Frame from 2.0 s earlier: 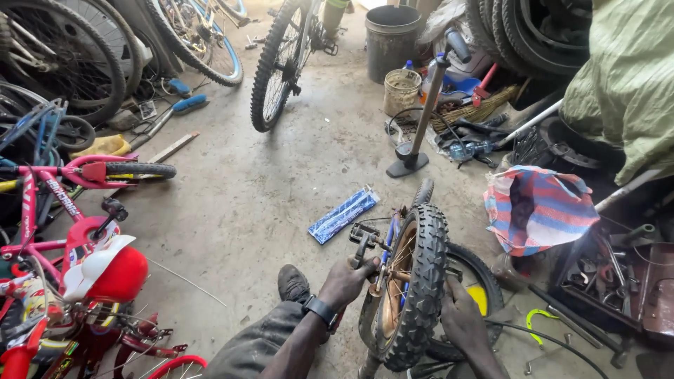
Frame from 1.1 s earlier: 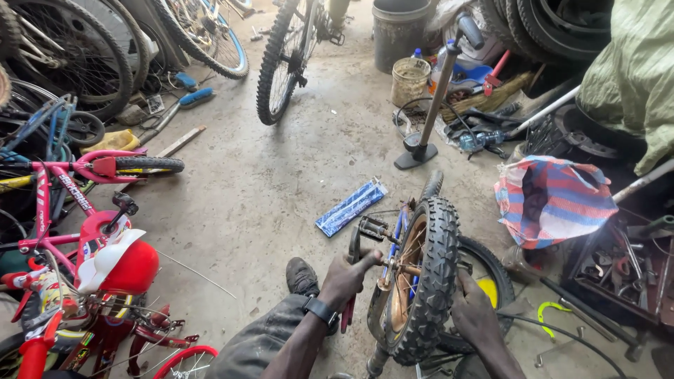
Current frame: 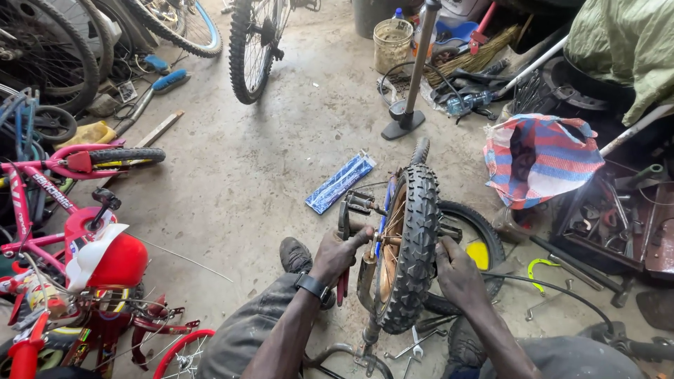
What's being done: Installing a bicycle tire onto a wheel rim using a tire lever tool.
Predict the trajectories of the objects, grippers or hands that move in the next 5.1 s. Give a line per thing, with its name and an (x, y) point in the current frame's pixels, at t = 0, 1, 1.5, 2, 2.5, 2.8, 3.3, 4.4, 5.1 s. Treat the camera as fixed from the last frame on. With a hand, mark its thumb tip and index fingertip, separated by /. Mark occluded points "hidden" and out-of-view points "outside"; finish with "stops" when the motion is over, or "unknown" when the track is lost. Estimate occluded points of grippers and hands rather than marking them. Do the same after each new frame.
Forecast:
red-handled pliers: (343, 240) (351, 237) (348, 240) (348, 240) (348, 240) (350, 240) (350, 240) (371, 224) (373, 220)
left hand: (369, 227)/(367, 236) (372, 229)/(368, 243) (371, 232)/(366, 246) (371, 232)/(367, 246) (371, 232)/(368, 247) (372, 232)/(368, 246) (373, 232)/(370, 246) (382, 232)/(380, 238) (382, 227)/(374, 236)
right hand: (439, 242)/(440, 238) (439, 243)/(434, 241) (442, 278)/(432, 260) (417, 297)/(413, 309) (441, 270)/(426, 261) (441, 270)/(425, 259) (428, 270)/(421, 256) (459, 235)/(455, 224) (455, 236)/(454, 229)

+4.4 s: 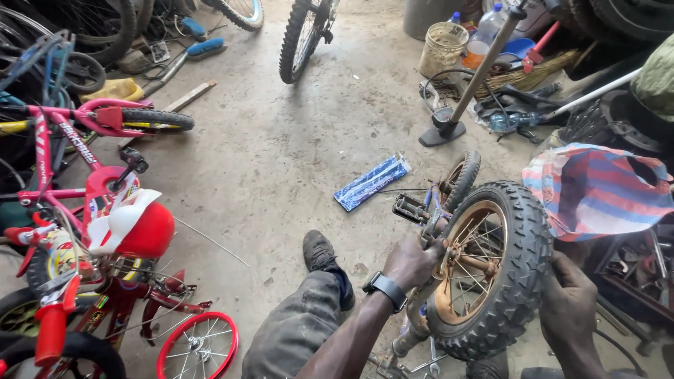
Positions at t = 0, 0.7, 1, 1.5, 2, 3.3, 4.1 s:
small blue bicycle with knobby front wheel: (479, 268) (477, 261) (478, 263) (478, 259) (488, 257) (468, 273) (524, 278)
red-handled pliers: (431, 234) (432, 229) (431, 230) hidden hidden (406, 238) (474, 278)
left hand: (443, 244)/(438, 249) (443, 239)/(429, 246) (444, 241)/(431, 250) (473, 301)/(479, 298) unknown
right hand: (537, 263)/(530, 249) (525, 262)/(524, 254) (523, 262)/(522, 249) (525, 264)/(531, 251) (533, 262)/(536, 264) (518, 260)/(509, 244) (531, 292)/(526, 278)

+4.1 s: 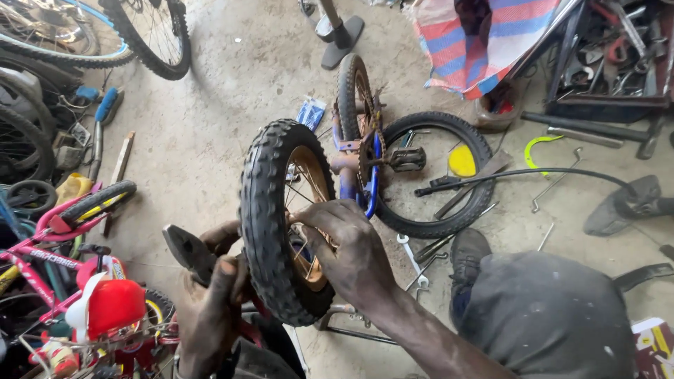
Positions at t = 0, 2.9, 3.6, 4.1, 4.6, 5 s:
small blue bicycle with knobby front wheel: (293, 221) (289, 210) (290, 215) (301, 213) (314, 205) (306, 217)
red-handled pliers: (202, 265) hidden hidden (270, 303) (232, 343) (229, 353)
right hand: (302, 232)/(297, 219) (341, 271)/(345, 271) (337, 271)/(345, 274) (297, 252)/(300, 236) (334, 322)/(337, 294) (314, 322)/(341, 286)

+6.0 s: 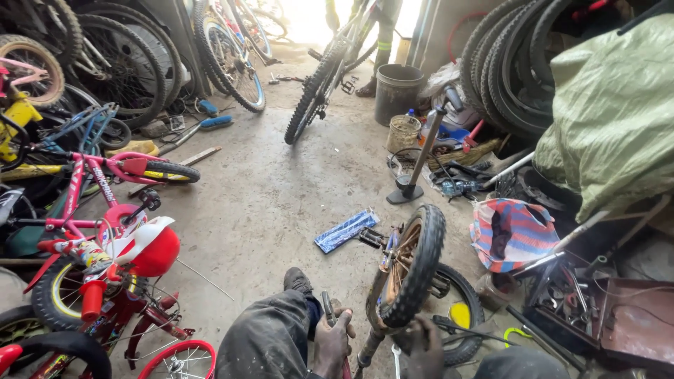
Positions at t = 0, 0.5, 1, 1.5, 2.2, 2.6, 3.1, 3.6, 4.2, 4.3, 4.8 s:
red-handled pliers: (332, 318) (332, 311) (340, 313) (347, 320) (351, 318) (352, 312) (348, 313) (337, 319) (339, 320) (340, 320) (349, 321)
left hand: (346, 312)/(349, 311) (346, 310)/(349, 310) (356, 316)/(356, 318) (363, 323)/(364, 325) (366, 314)/(368, 315) (366, 313)/(368, 311) (362, 310)/(364, 308) (352, 312)/(354, 308) (353, 317)/(356, 315) (354, 319)/(357, 317) (355, 316)/(366, 320)
right hand: (416, 326)/(417, 317) (436, 255)/(429, 254) (432, 252)/(410, 257) (427, 254)/(409, 258) (427, 264)/(405, 264) (415, 299)/(414, 287) (435, 226)/(431, 238) (417, 357)/(413, 344) (409, 344)/(403, 339) (410, 343)/(404, 337) (417, 331)/(408, 320)

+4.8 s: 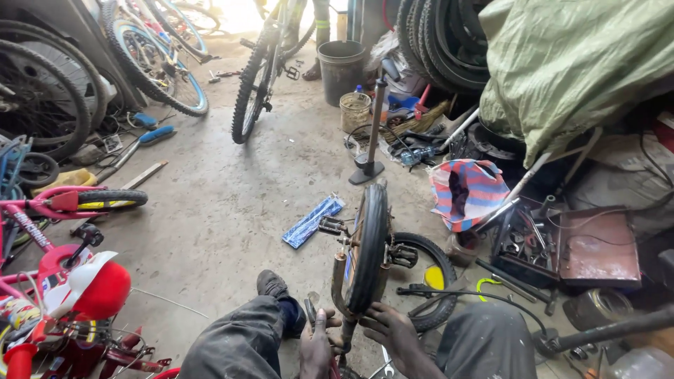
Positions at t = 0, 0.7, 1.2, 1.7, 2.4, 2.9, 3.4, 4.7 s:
red-handled pliers: (314, 320) (325, 329) (421, 301) (401, 288) (388, 274) stops
left hand: (319, 314)/(332, 314) (328, 315)/(342, 316) (373, 291)/(340, 263) (374, 296)/(348, 273) (373, 297)/(352, 276) (374, 299)/(351, 275) (377, 298)/(350, 278) (362, 318)/(348, 287)
right hand: (379, 316)/(372, 305) (362, 347)/(349, 331) (418, 325)/(414, 314) (399, 306)/(398, 273) (388, 301)/(391, 265) (384, 299)/(390, 259) (386, 293)/(395, 253) (392, 294)/(395, 273)

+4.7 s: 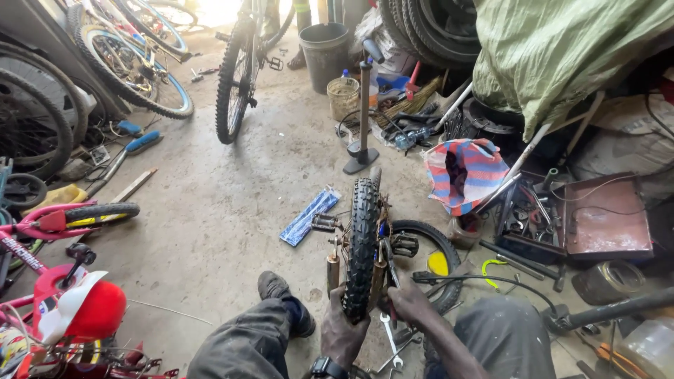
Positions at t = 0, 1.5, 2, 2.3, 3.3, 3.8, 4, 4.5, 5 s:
left hand: (362, 316)/(345, 286) (383, 308)/(350, 276) (378, 293)/(352, 282) (365, 295)/(338, 289) (354, 324)/(346, 318) (346, 319)/(335, 293) (351, 315)/(343, 292) (357, 328)/(349, 323) (352, 317)/(337, 292)
right hand: (390, 291)/(392, 267) (393, 287)/(388, 255) (399, 282)/(393, 254) (387, 272)/(385, 258) unknown

